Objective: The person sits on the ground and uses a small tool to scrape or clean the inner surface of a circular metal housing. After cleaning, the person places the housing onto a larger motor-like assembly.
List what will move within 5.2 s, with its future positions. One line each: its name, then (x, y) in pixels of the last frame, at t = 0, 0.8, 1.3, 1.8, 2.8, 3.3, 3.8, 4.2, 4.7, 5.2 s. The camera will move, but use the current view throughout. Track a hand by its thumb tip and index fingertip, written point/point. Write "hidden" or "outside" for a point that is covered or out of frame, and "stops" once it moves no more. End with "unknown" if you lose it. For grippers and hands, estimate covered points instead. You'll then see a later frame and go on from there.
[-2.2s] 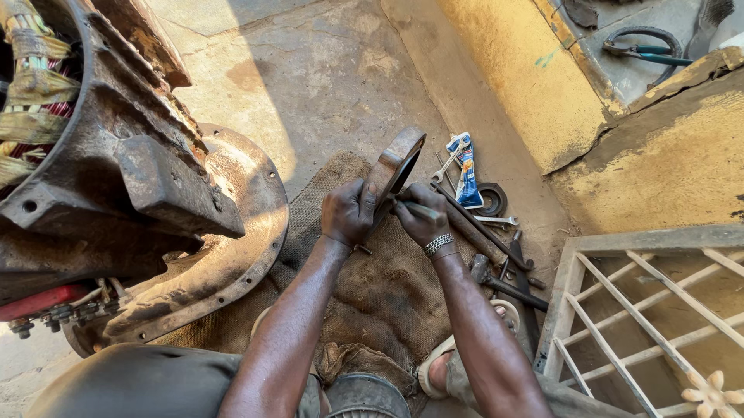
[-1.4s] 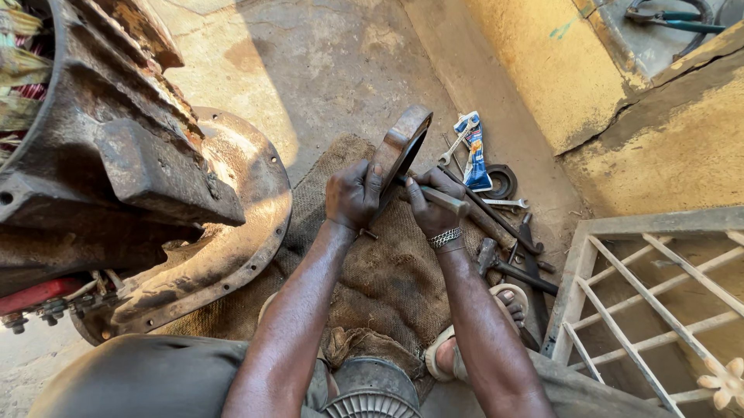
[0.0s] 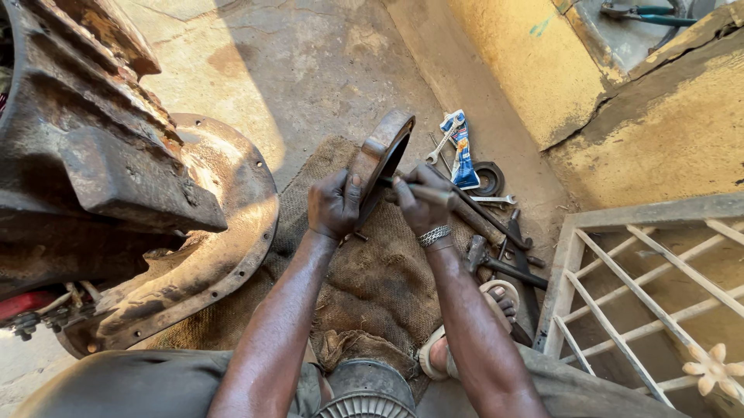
circular metal housing: (379, 168) (379, 170) (379, 166) (379, 165) (355, 172) (359, 175) (356, 191) (367, 165) stops
metal chisel: (418, 190) (410, 187) (413, 185) (407, 186) (432, 213) (429, 208) (437, 218) (427, 215) (430, 214) (396, 189)
left hand: (357, 173)/(352, 192) (356, 174)/(351, 194) (356, 172)/(351, 190) (356, 167)/(353, 185) (335, 138)/(328, 141) (360, 135)/(338, 135) (371, 166)/(350, 146) (377, 158)/(360, 124) (361, 139)/(342, 147) (352, 140)/(353, 147)
right hand: (394, 178)/(397, 181) (392, 180)/(397, 181) (395, 177)/(399, 182) (393, 174)/(396, 179) (419, 204)/(425, 209) (417, 199)/(426, 205) (428, 205)/(430, 215) (420, 203)/(423, 215) (418, 199)/(420, 207) (376, 181)/(379, 178)

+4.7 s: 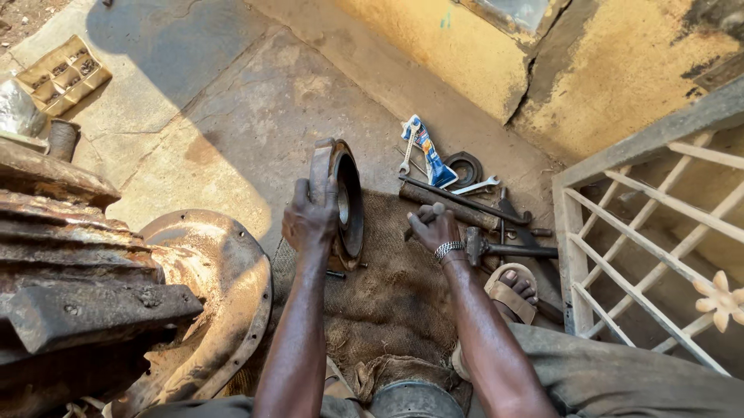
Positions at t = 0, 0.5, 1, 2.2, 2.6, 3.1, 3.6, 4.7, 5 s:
metal chisel: (424, 219) (377, 210) (378, 199) (380, 205) (379, 208) (387, 205) (407, 202) (420, 208) (374, 209)
right hand: (408, 210)/(414, 216) (356, 210)/(358, 206) (356, 204)/(359, 202) (360, 205)/(363, 204) (361, 207)/(363, 205) (370, 204)/(376, 207) (397, 191)/(400, 193) (398, 202)/(400, 201) (355, 207)/(360, 206)

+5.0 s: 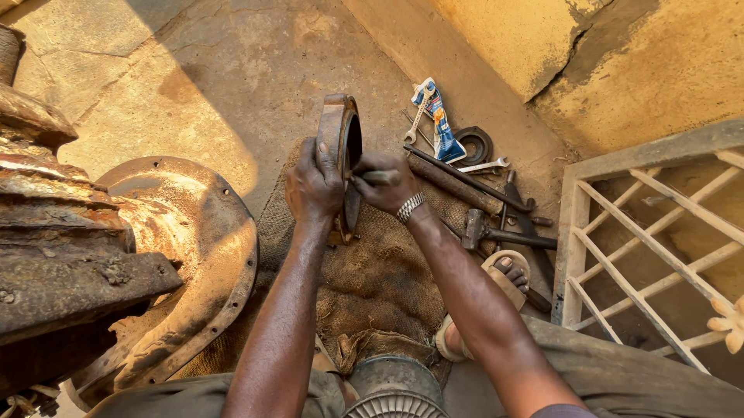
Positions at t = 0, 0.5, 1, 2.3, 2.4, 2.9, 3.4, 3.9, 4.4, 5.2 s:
metal chisel: (374, 178) (375, 176) (375, 169) (381, 176) (385, 178) (382, 186) (411, 182) (434, 199) (422, 195) (399, 177)
left hand: (323, 144)/(323, 142) (318, 145)/(321, 146) (319, 144)/(322, 146) (320, 145)/(321, 145) (322, 145)/(321, 143) (323, 143)/(324, 142) (329, 145)/(332, 148) (336, 136)/(336, 135) (341, 133)/(344, 136) (331, 140)/(326, 144)
right hand: (353, 173)/(359, 173) (352, 173)/(357, 177) (356, 164)/(361, 170) (362, 170)/(365, 172) (360, 169)/(364, 172) (359, 176)/(365, 179) (407, 165)/(411, 175) (422, 179)/(421, 187) (411, 196)/(420, 190) (385, 171)/(383, 166)

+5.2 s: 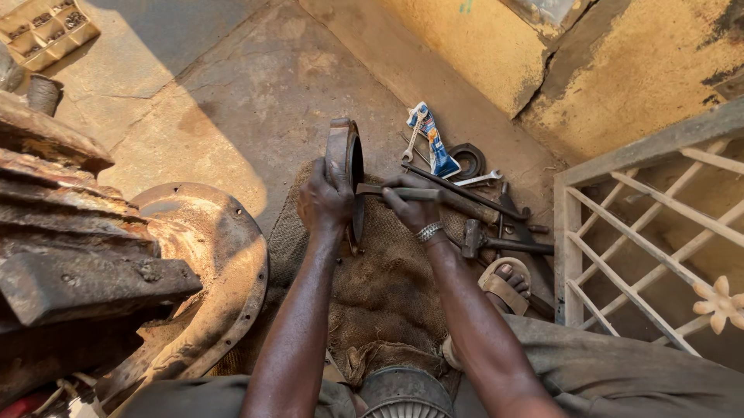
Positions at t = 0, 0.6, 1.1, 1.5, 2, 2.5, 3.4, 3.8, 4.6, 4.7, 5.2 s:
metal chisel: (399, 193) (376, 191) (378, 191) (376, 195) (379, 191) (376, 194) (388, 200) (410, 227) (412, 222) (414, 222) (391, 186)
left hand: (333, 161)/(329, 166) (331, 163)/(326, 163) (327, 167)/(326, 170) (328, 166)/(326, 168) (328, 165)/(326, 168) (328, 166)/(326, 169) (326, 159)/(326, 164) (337, 152)/(314, 153) (345, 180)/(330, 154) (338, 174)/(324, 160) (322, 154)/(329, 160)
right hand: (385, 188)/(383, 183) (359, 194)/(355, 190) (359, 190)/(355, 192) (357, 192)/(354, 191) (360, 190)/(359, 190) (362, 194)/(361, 195) (372, 196)/(375, 197) (399, 226)/(404, 227) (399, 229)/(397, 224) (401, 226)/(400, 222) (369, 184)/(368, 178)

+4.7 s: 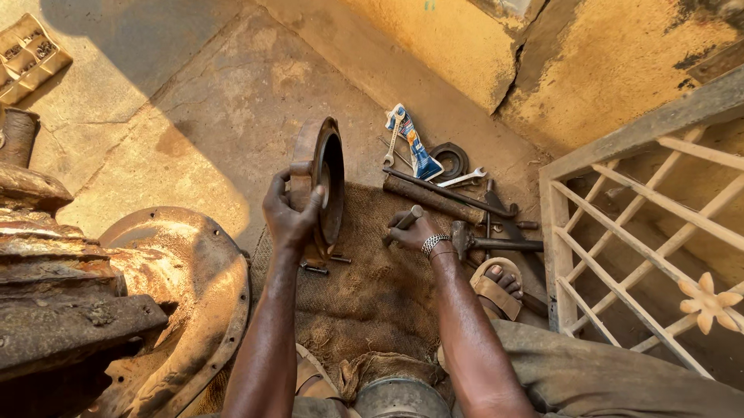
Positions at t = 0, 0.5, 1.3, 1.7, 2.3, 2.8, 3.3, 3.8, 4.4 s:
metal chisel: (402, 225) (371, 193) (367, 202) (373, 197) (366, 194) (373, 199) (371, 205) stops
left hand: (315, 186)/(301, 172) (298, 167)/(307, 172) (305, 173)/(314, 179) (305, 172)/(313, 176) (305, 169)/(315, 176) (307, 169)/(316, 177) (304, 174)/(314, 178) (302, 179)/(313, 184) (301, 189)/(309, 186)
right hand: (390, 231)/(389, 227) (349, 193)/(348, 187) (345, 194)/(347, 194) (346, 191)/(348, 191) (345, 193)/(349, 193) (348, 193)/(351, 192) (342, 196)/(347, 195) (341, 197)/(349, 198) (341, 205)/(348, 203)

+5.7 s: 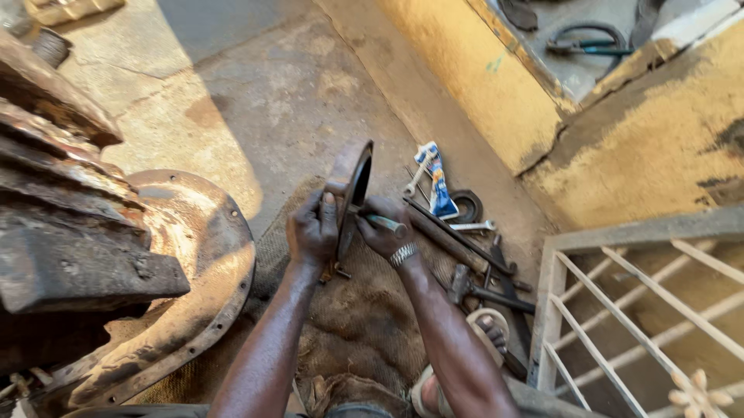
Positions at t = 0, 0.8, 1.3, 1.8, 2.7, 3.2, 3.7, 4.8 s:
circular metal housing: (350, 201) (353, 197) (354, 196) (350, 199) (346, 205) (343, 209) (341, 212) (341, 216)
left hand: (330, 195)/(336, 191) (334, 193)/(340, 197) (335, 191)/(341, 197) (332, 195)/(337, 193) (319, 208)/(328, 209) (316, 222)/(324, 222) (314, 230)/(323, 231) (314, 247)/(319, 245)

